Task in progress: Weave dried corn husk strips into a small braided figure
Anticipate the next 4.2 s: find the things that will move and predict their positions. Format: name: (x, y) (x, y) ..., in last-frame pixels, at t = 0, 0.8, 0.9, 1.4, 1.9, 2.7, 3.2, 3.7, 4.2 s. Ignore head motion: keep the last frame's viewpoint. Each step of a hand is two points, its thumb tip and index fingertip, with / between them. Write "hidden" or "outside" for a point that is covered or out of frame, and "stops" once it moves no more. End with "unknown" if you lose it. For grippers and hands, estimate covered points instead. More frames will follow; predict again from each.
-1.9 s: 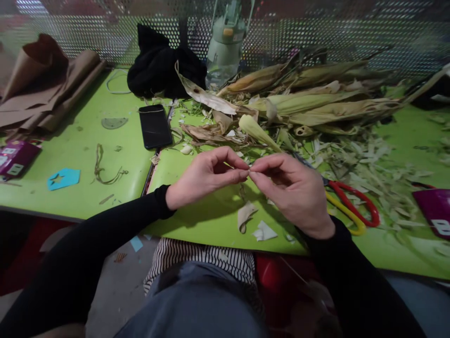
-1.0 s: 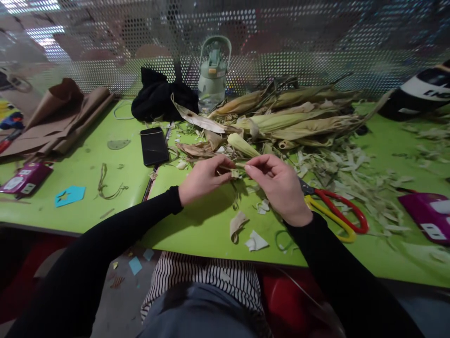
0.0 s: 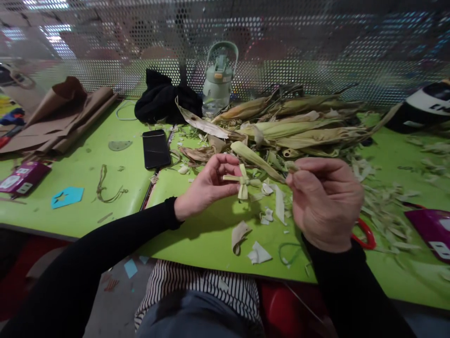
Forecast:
small cross-shaped corn husk figure: (243, 180) (243, 184) (241, 186) (244, 184) (240, 185) (248, 189) (248, 189) (243, 190) (243, 192)
left hand: (248, 188)/(235, 165) (254, 191)/(243, 178) (253, 191)/(243, 179) (249, 190)/(241, 177) (253, 189)/(241, 188) (252, 201)/(251, 188) (253, 197)/(249, 189) (260, 198)/(248, 197) (264, 200)/(243, 189)
right hand: (287, 172)/(296, 168) (250, 185)/(251, 186) (249, 185)/(250, 186) (252, 183)/(252, 183) (250, 185)/(248, 185) (252, 189)/(253, 189) (250, 194)/(251, 194) (247, 190)/(245, 190) (251, 186)/(253, 194)

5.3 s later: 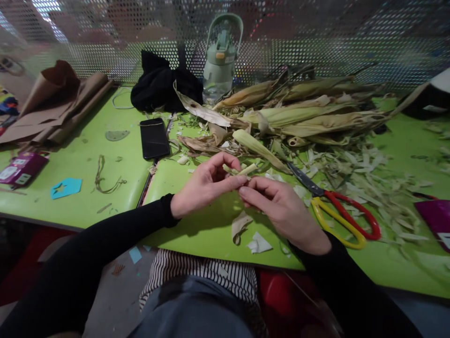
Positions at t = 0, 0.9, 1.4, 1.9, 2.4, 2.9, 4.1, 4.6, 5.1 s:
small cross-shaped corn husk figure: (240, 173) (237, 177) (238, 174) (239, 171) (244, 173) (244, 182) (245, 182) (248, 192) (247, 200)
left hand: (257, 178)/(238, 172) (229, 188)/(233, 187) (234, 188)/(229, 186) (246, 176)/(234, 169) (252, 181)/(238, 171) (255, 190)/(242, 176) (247, 187)/(247, 173) (249, 193)/(246, 186) (251, 207)/(244, 198)
right hand: (235, 187)/(246, 203) (234, 183)/(242, 191) (233, 179)/(236, 194) (235, 181)/(242, 192) (244, 186)/(248, 196) (247, 186)/(246, 185) (248, 188)/(244, 186) (251, 190)/(257, 183) (246, 192)/(251, 197)

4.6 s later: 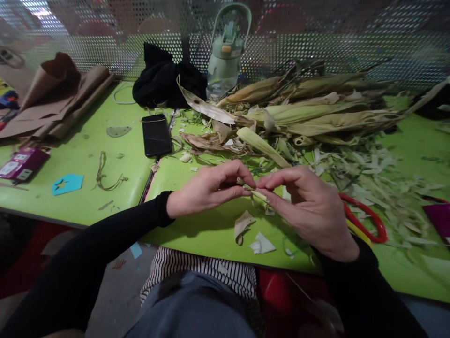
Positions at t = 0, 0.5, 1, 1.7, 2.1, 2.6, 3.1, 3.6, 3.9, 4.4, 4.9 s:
small cross-shaped corn husk figure: (253, 192) (252, 201) (250, 208) (248, 208) (246, 208) (251, 183) (249, 191) (252, 182) (248, 187) (247, 192) (247, 199)
left hand: (255, 194)/(251, 187) (257, 209)/(249, 199) (256, 212)/(249, 204) (251, 213)/(243, 207) (253, 217)/(244, 204) (247, 192)/(255, 178) (254, 197)/(252, 190) (263, 187)/(246, 180) (262, 193)/(247, 186) (255, 201)/(248, 192) (256, 213)/(252, 201)
right hand: (257, 191)/(262, 184) (252, 193)/(256, 198) (258, 207)/(250, 203) (253, 205)/(256, 208) (250, 204)/(258, 209) (258, 179)/(270, 183) (253, 181)/(258, 186) (253, 193)/(257, 176) (254, 195)/(251, 188) (258, 195)/(254, 199) (258, 204)/(264, 216)

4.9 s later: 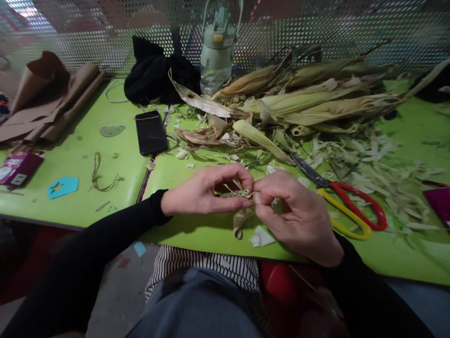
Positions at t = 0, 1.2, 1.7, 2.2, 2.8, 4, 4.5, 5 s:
small cross-shaped corn husk figure: (243, 192) (247, 211) (241, 205) (242, 180) (246, 183) (238, 194) (237, 192) (237, 198)
left hand: (253, 206)/(249, 194) (253, 217)/(248, 199) (250, 209)/(244, 205) (243, 187)/(234, 183) (240, 190)/(236, 184) (247, 189)/(238, 187) (247, 187)/(236, 186) (247, 196)/(243, 194)
right hand: (255, 196)/(261, 208) (261, 218)/(255, 232) unknown

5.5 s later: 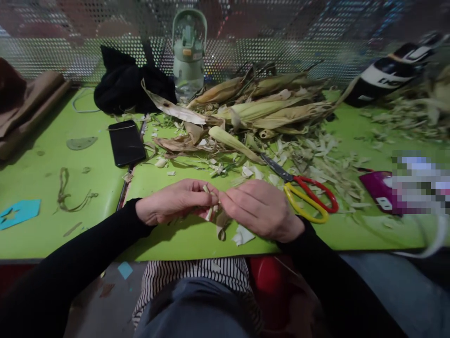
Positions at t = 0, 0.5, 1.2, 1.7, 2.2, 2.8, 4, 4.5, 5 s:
small cross-shaped corn husk figure: (212, 202) (208, 194) (168, 133) (177, 138) (183, 142) (200, 165) (207, 166) (200, 154) (198, 155)
left hand: (225, 206)/(220, 204) (220, 189)/(213, 190) (169, 125)/(163, 130) (178, 134)/(171, 139) (184, 137)/(177, 143) (203, 160)/(197, 165) (206, 162)/(201, 166) (195, 154)/(197, 151) (198, 153)/(191, 152)
right hand: (224, 201)/(217, 200) (225, 190)/(215, 184) (225, 146)/(227, 150) (230, 108)/(235, 112) (225, 149)/(235, 154) (205, 152)/(212, 162) (204, 157)/(208, 165) (202, 166)/(202, 167) (202, 160)/(205, 158)

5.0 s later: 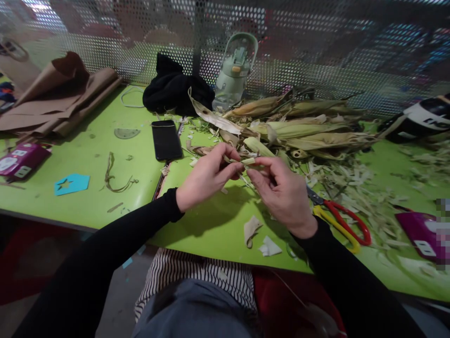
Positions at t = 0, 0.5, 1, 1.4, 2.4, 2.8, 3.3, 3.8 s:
small cross-shaped corn husk figure: (242, 164) (244, 162) (238, 172) (257, 192) (245, 168) (261, 210) (241, 160) (246, 174)
thin green binding wire: hidden hidden hidden (257, 181) (253, 182) (264, 191) (254, 167) (259, 191)
left hand: (243, 163)/(237, 161) (244, 160)/(240, 157) (239, 164)/(238, 164) (255, 187)/(250, 184) (248, 168)/(248, 170) (260, 210)/(264, 188) (243, 159)/(241, 159) (250, 172)/(246, 172)
right hand: (246, 170)/(247, 168) (246, 172)/(244, 172) (241, 182)/(238, 182) (256, 169)/(256, 174) (261, 177)/(268, 194) (266, 161)/(264, 172) (264, 174)/(273, 190) (294, 166)/(295, 199)

